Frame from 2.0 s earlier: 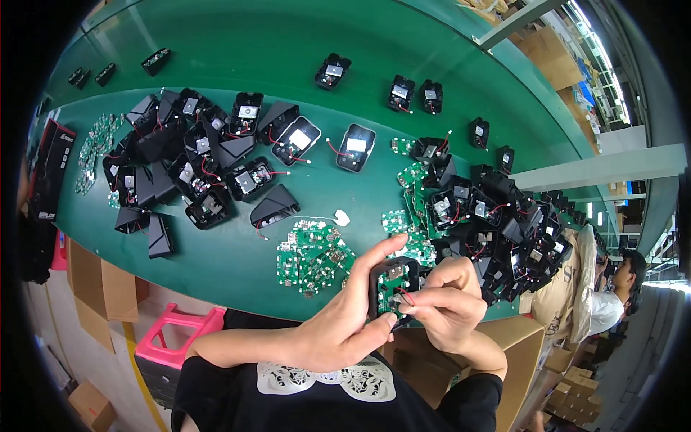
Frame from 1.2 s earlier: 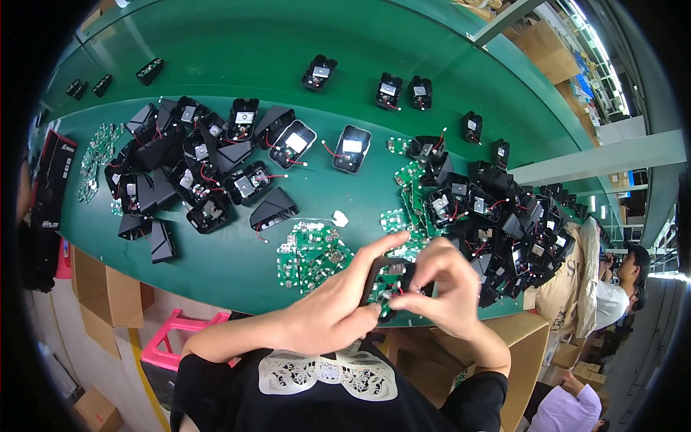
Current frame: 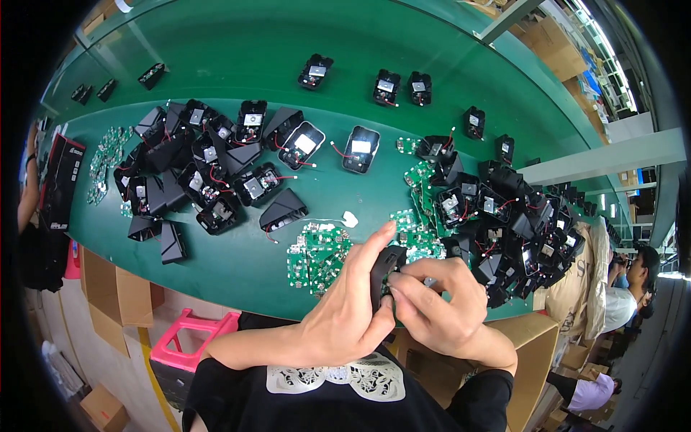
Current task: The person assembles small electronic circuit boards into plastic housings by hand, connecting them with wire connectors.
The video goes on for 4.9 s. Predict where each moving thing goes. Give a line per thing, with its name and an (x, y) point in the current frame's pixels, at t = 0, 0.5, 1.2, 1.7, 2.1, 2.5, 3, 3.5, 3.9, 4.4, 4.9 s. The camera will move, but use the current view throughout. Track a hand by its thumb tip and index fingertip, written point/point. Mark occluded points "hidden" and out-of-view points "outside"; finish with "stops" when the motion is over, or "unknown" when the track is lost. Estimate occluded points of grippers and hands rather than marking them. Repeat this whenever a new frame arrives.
black plastic housing with circuit board: (387, 276) (379, 269) (215, 56) (180, 61) stops
black plastic housing: (315, 72) (315, 72) (315, 72) (289, 44) (292, 111) (189, 63) (196, 50) (366, 254) (374, 256) (382, 259) (393, 264)
green circuit board: hidden hidden hidden hidden (431, 200) (434, 241) (406, 235) (409, 282) (397, 282) (395, 274) (395, 268)
left hand: (384, 300)/(383, 227) (378, 287)/(366, 215) (213, 49)/(225, 22) (292, 79)/(310, 58) (319, 145)/(337, 121) (206, 60)/(203, 51) (210, 71)/(225, 61) (362, 247)/(375, 202) (374, 252)/(383, 202) (375, 255)/(395, 201) (395, 289)/(392, 210)
right hand: (404, 285)/(400, 272) (412, 287)/(399, 280) (437, 241)/(438, 226) (420, 230)/(408, 211) (438, 205)/(434, 189) (447, 233)/(445, 223) (422, 224)/(407, 218) (426, 287)/(416, 276) (412, 287)/(413, 285) (409, 285)/(410, 283) (404, 288)/(403, 299)

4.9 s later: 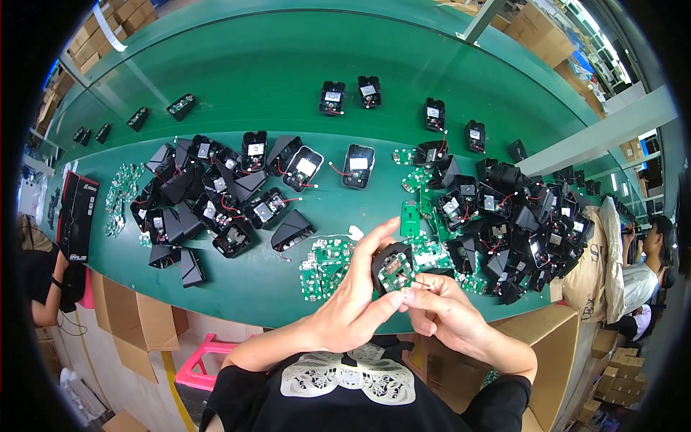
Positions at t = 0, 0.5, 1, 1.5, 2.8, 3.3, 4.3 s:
black plastic housing: (392, 269) (390, 269) (385, 269) (395, 271) (419, 288) (420, 287) (403, 302)
green circuit board: (396, 273) (393, 272) (386, 271) (396, 273) (418, 286) (418, 285) (402, 301)
left hand: (397, 292)/(387, 219) (399, 289)/(374, 210) (388, 279)/(374, 210) (384, 278)/(385, 213) (416, 315)/(411, 237) (423, 311)/(414, 238) (391, 317)/(421, 260)
right hand: (407, 291)/(408, 302) (408, 295)/(403, 305) (403, 301)/(405, 305) (396, 293)/(409, 247) (422, 309)/(424, 289) (424, 309)/(427, 290) (435, 320)/(420, 309)

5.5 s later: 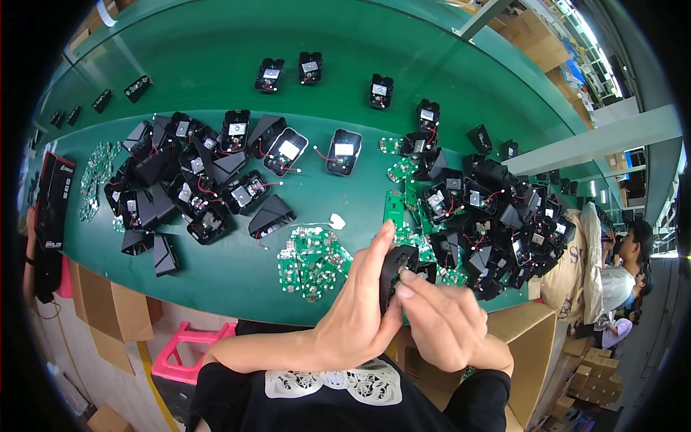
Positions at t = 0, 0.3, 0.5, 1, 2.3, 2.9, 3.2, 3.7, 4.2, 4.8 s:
black plastic housing: (397, 278) (383, 272) (374, 272) (250, 94) (139, 85) stops
black plastic housing: (269, 75) (269, 75) (269, 75) (269, 75) (251, 68) (371, 291) (371, 293) (369, 283) (381, 270) (385, 273)
green circuit board: (402, 278) (384, 270) (375, 272) (251, 94) (138, 83) stops
green circuit board: hidden hidden hidden hidden (420, 201) (390, 261) (389, 279) (398, 271) (394, 267) (388, 268)
left hand: (394, 298)/(381, 226) (384, 296)/(371, 216) (381, 287)/(369, 213) (258, 81)/(272, 84) (255, 60)/(259, 63) (360, 298)/(370, 257) (355, 295)/(380, 247) (358, 293)/(375, 237) (388, 292)/(372, 221) (380, 286)/(386, 232)
right hand: (414, 293)/(408, 280) (407, 295)/(400, 280) (423, 289)/(410, 274) (440, 254)/(430, 236) (416, 223)/(428, 221) (423, 284)/(419, 274) (424, 302)/(412, 293) (426, 294)/(416, 285) (408, 302)/(407, 288) (413, 311)/(395, 295)

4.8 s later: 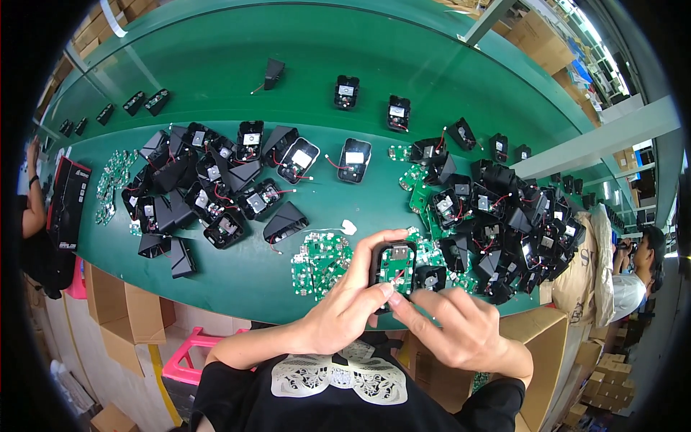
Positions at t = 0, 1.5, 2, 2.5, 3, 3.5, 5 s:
black plastic housing: (393, 274) (397, 282) (395, 291) (395, 290) (393, 296) (398, 299) (392, 286)
green circuit board: (396, 270) (400, 288) (401, 301) (406, 295) (405, 316) (408, 317) (393, 290)
left hand: (388, 287)/(394, 236) (388, 308)/(403, 237) (388, 308)/(408, 243) (389, 313)/(398, 239) (387, 327)/(403, 240) (389, 323)/(411, 244) (390, 290)/(395, 254)
right hand: (421, 312)/(402, 296) (418, 285)/(427, 270) (409, 304)/(421, 295) (413, 294)/(419, 287) (410, 309)/(417, 297) (415, 313)/(417, 298) (413, 288)/(409, 267)

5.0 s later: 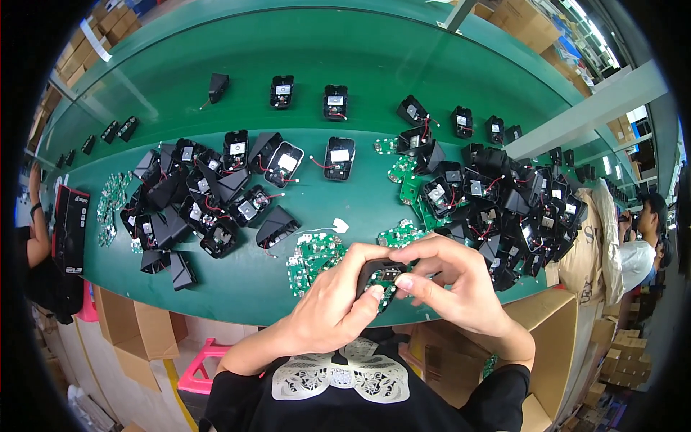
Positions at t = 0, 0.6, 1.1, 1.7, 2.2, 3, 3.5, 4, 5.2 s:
black plastic housing: (381, 281) (377, 280) (374, 278) (375, 267) (372, 277) (371, 274) (371, 274) (392, 298) (394, 285)
green circuit board: (383, 285) (379, 283) (377, 281) (380, 270) (373, 282) (372, 275) (371, 274) hidden (394, 285)
left hand: (380, 285)/(383, 248) (377, 284)/(381, 245) (374, 291)/(378, 245) (371, 298)/(370, 223) (369, 291)/(372, 230) (370, 279)/(372, 237) (367, 277)/(374, 239) (371, 307)/(408, 264) (396, 313)/(390, 238)
right hand: (403, 281)/(398, 260) (398, 284)/(392, 256) (397, 279)/(400, 251) (393, 296)/(389, 279) (387, 307)/(393, 293) (387, 282)/(396, 260) (377, 295)/(384, 253) (391, 302)/(388, 301) (402, 298)/(408, 285)

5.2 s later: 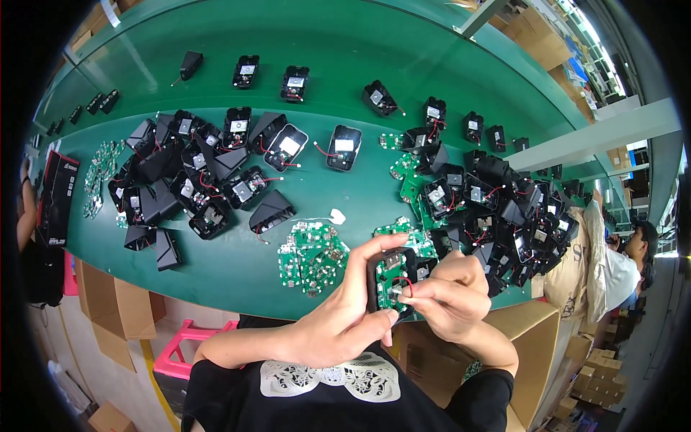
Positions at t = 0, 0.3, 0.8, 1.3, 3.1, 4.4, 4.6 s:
black plastic housing: (392, 283) (393, 285) (387, 292) (383, 295) (368, 275) (378, 285) (373, 283)
green circuit board: (392, 283) (393, 285) (391, 297) (382, 294) (367, 273) (376, 286) (372, 283)
left hand: (391, 311)/(391, 235) (390, 316)/(391, 238) (376, 310)/(400, 249) (363, 315)/(397, 254) (360, 300)/(372, 226) (370, 315)/(380, 244) (366, 310)/(373, 236)
right hand: (397, 297)/(406, 284) (396, 300)/(409, 293) (394, 298)/(404, 286) (410, 306)/(407, 296) (413, 283)/(400, 267) (399, 291)/(393, 282) (400, 297)/(389, 284)

